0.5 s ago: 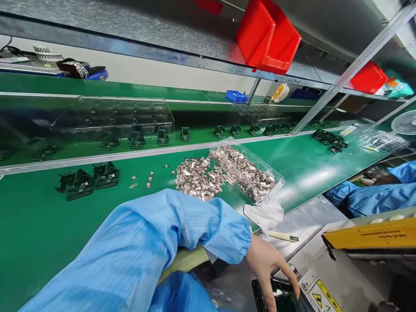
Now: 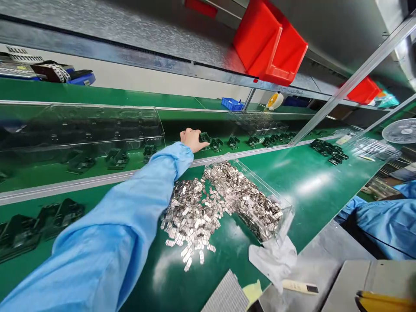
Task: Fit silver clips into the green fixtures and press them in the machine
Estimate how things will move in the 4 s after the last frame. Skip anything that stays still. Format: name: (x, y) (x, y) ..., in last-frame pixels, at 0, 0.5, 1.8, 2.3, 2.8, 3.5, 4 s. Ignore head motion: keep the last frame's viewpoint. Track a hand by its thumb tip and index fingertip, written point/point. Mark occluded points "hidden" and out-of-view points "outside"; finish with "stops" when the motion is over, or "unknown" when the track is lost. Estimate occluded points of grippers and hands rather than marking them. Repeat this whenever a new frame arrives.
green plastic fixture: (204, 138) (204, 148) stops
green plastic fixture: (176, 149) (179, 143) (161, 286) (193, 295) outside outside outside
left hand: (209, 144)/(201, 136) (192, 151)/(186, 140) (156, 306)/(158, 270) outside/(191, 289) outside/(195, 296) outside/(195, 306) outside/(198, 308)

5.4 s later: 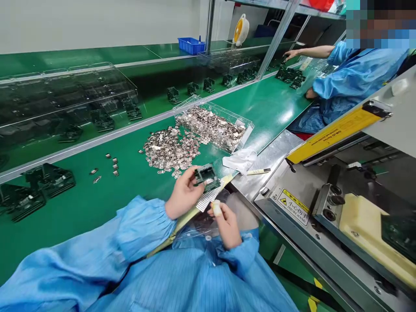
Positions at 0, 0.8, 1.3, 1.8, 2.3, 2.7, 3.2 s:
green plastic fixture: (402, 236) (402, 236) (402, 236) (402, 236) (402, 236) (402, 236) outside
green plastic fixture: (207, 178) (216, 178) (216, 183) (219, 187) (225, 195) (263, 222) outside
left hand: (210, 185)/(205, 172) (219, 185)/(213, 171) (215, 188)/(213, 174) (214, 190)/(216, 177) (219, 198)/(221, 186) (259, 222)/(262, 205) outside
right hand: (215, 206)/(213, 208) (212, 213)/(209, 216) (231, 200)/(228, 197) (220, 190)/(219, 189) (222, 195)/(227, 193) (259, 237)/(278, 202) outside

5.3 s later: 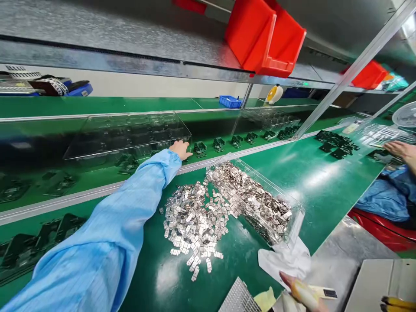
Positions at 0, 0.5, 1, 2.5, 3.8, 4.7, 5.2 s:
green plastic fixture: hidden hidden outside outside (237, 293) (238, 306) outside
left hand: (192, 154)/(189, 147) (175, 284)/(178, 242) outside/(121, 274) outside/(220, 311) outside/(245, 292) outside/(240, 291) outside/(242, 304)

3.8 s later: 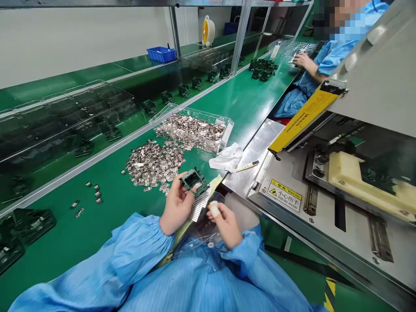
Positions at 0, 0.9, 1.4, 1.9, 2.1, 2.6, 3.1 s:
green plastic fixture: (194, 182) (197, 189) (197, 192) (199, 194) (200, 195) (203, 205) outside
left hand: (199, 187)/(193, 176) (197, 192)/(194, 179) (194, 195)/(193, 182) (196, 200)/(198, 186) (194, 200)/(198, 186) (201, 206)/(202, 191) (398, 234)/(399, 176)
right hand: (210, 207)/(210, 212) (200, 218)/(205, 225) (218, 210)/(214, 220) (208, 201)/(203, 200) (203, 199)/(201, 199) (220, 208)/(219, 186) outside

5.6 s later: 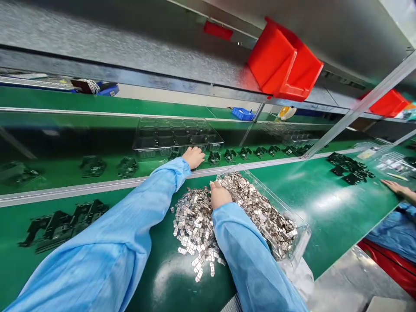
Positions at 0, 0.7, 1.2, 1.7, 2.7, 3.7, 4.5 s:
green plastic fixture: (191, 179) (191, 179) (132, 274) (165, 257) (203, 308) outside outside
left hand: (208, 161)/(208, 154) (136, 297)/(137, 235) (127, 289)/(141, 253) (164, 285)/(160, 249) outside/(196, 292) outside outside/(242, 302)

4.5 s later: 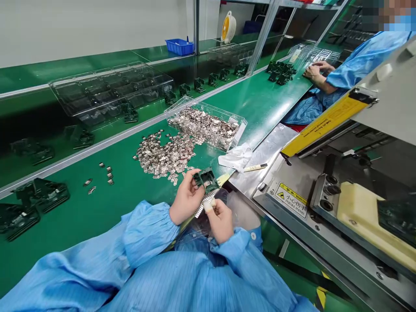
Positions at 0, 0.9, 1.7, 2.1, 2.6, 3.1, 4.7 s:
green plastic fixture: (398, 224) (398, 224) (398, 224) (398, 224) (398, 224) (398, 224) (260, 209)
green plastic fixture: (206, 180) (203, 183) (201, 183) (206, 189) (211, 193) (269, 222) hidden
left hand: (210, 186)/(201, 173) (202, 188)/(200, 175) (201, 186)/(198, 176) (202, 192)/(200, 180) (204, 197)/(205, 184) (266, 226)/(272, 206) (256, 220)/(270, 198)
right hand: (206, 205)/(207, 211) (216, 217)/(214, 224) (214, 194)/(209, 191) (212, 195)/(207, 191) (208, 193)/(210, 191) (266, 245)/(286, 205) unknown

